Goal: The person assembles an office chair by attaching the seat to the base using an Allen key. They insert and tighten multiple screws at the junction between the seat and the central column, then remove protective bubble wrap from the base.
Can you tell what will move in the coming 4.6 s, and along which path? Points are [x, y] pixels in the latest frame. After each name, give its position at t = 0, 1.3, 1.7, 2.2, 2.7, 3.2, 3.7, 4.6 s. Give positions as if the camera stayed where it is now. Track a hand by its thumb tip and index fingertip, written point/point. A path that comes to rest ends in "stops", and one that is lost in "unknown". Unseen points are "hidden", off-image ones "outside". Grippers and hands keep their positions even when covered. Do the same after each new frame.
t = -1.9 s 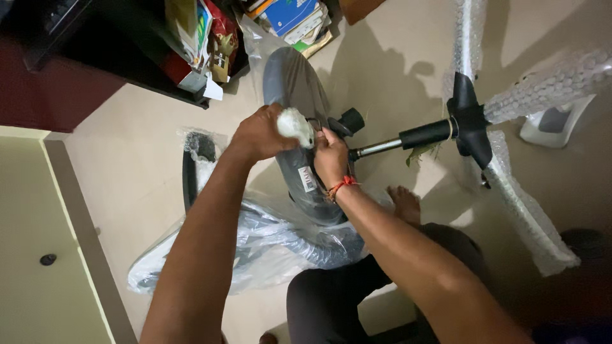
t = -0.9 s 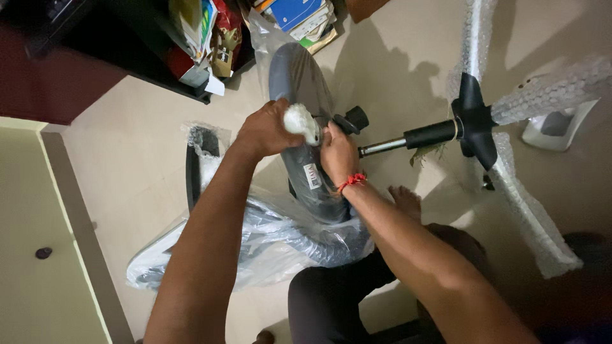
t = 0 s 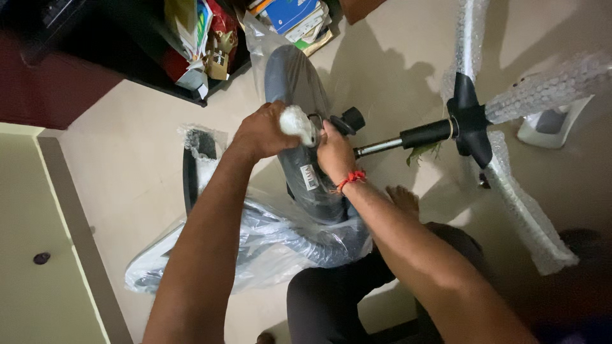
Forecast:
black Allen key: [318, 118] [320, 121] [325, 114] [331, 106] [337, 97] [331, 104] [338, 95] [319, 94]
right hand: [324, 134]/[324, 123] [325, 135]/[324, 127] [328, 146]/[329, 121] [323, 132]/[328, 104] [340, 101]/[336, 96] [333, 105]/[332, 99] [336, 93]/[336, 88] [314, 98]/[319, 94]

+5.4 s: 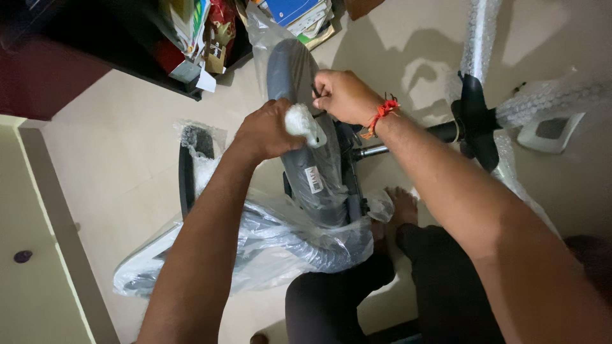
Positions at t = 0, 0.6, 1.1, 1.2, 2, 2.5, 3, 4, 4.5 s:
right hand: [315, 104]/[323, 98] [313, 99]/[320, 96] [317, 103]/[323, 101] [319, 107]/[326, 103] [319, 100]/[320, 100] [323, 103]/[326, 101] [322, 105]/[326, 102] [321, 101]/[320, 96] [320, 101]/[322, 82]

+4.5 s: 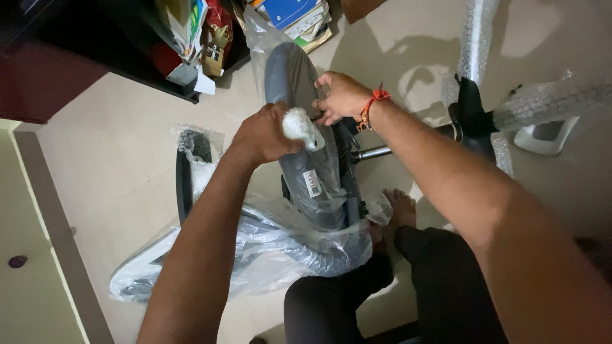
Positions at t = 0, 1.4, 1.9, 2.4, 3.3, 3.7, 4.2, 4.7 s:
black Allen key: [318, 98] hidden hidden hidden hidden [381, 103] [442, 227] [571, 304]
left hand: [301, 149]/[289, 116] [300, 148]/[289, 114] [300, 150]/[290, 116] [300, 150]/[289, 116] [297, 151]/[287, 118] [299, 155]/[283, 104] [395, 232]/[385, 189] outside
right hand: [317, 105]/[319, 87] [324, 118]/[310, 85] [327, 121]/[313, 91] [328, 118]/[319, 99] [342, 112]/[333, 110] [376, 109]/[374, 106] [442, 211]/[427, 206] outside

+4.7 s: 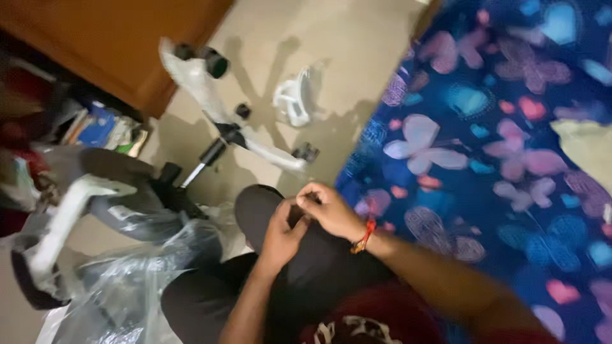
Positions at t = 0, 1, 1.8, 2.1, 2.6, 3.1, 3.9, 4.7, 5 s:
black Allen key: [286, 206] [449, 193] stops
small black screw: hidden [489, 154] [352, 205] [299, 239] [255, 278] [226, 281] [195, 257] [210, 222] [210, 228]
left hand: [309, 219]/[306, 202] [388, 217]/[388, 202] [350, 212]/[349, 203] [298, 245]/[296, 239] [256, 283]/[254, 279] [226, 284]/[223, 279] [190, 259]/[185, 253] [197, 274]/[193, 270] [185, 286]/[182, 281]
right hand: [299, 200]/[299, 200] [485, 154]/[488, 148] [351, 210]/[353, 201] [304, 244]/[302, 235] [261, 279]/[261, 283] [233, 276]/[233, 280] [205, 251]/[203, 249] [212, 221]/[208, 221] [214, 227]/[209, 226]

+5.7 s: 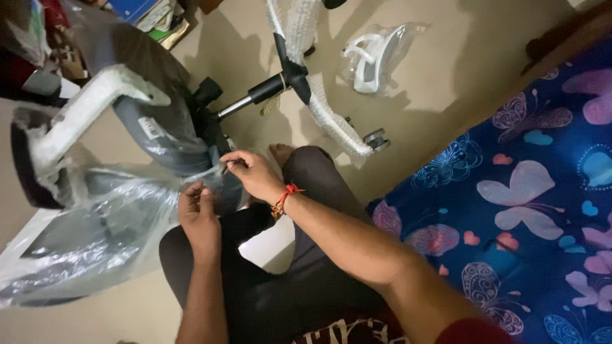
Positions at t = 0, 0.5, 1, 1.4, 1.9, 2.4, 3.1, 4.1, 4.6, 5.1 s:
small black screw: [228, 163] [207, 142] [198, 122] [183, 110] [180, 107] [179, 105] [177, 101] hidden hidden hidden
left hand: [207, 192]/[203, 185] [164, 150]/[158, 145] [158, 133]/[146, 125] [159, 125]/[151, 113] [160, 123]/[153, 111] [159, 121]/[151, 109] [160, 121]/[153, 110] [179, 114]/[178, 102] [180, 117]/[174, 100] [183, 120]/[180, 107]
right hand: [230, 165]/[224, 161] [207, 144]/[206, 141] [203, 122]/[202, 119] [188, 113]/[187, 109] [188, 109]/[187, 105] [185, 106]/[186, 102] [181, 103]/[181, 100] [189, 114]/[185, 104] [192, 110]/[182, 101] [196, 106]/[184, 104]

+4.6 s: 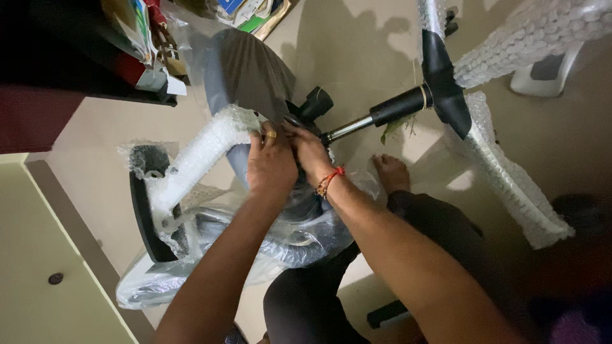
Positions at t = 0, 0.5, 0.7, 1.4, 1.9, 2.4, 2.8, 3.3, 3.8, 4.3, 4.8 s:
right hand: [294, 138]/[281, 125] [297, 130]/[284, 128] [291, 129]/[279, 129] [290, 131]/[281, 134] [292, 132]/[282, 132] [293, 133]/[288, 138] [294, 134]/[295, 137] [298, 139]/[296, 140] [294, 152]/[285, 137] [290, 143]/[292, 133] [288, 139]/[295, 134]

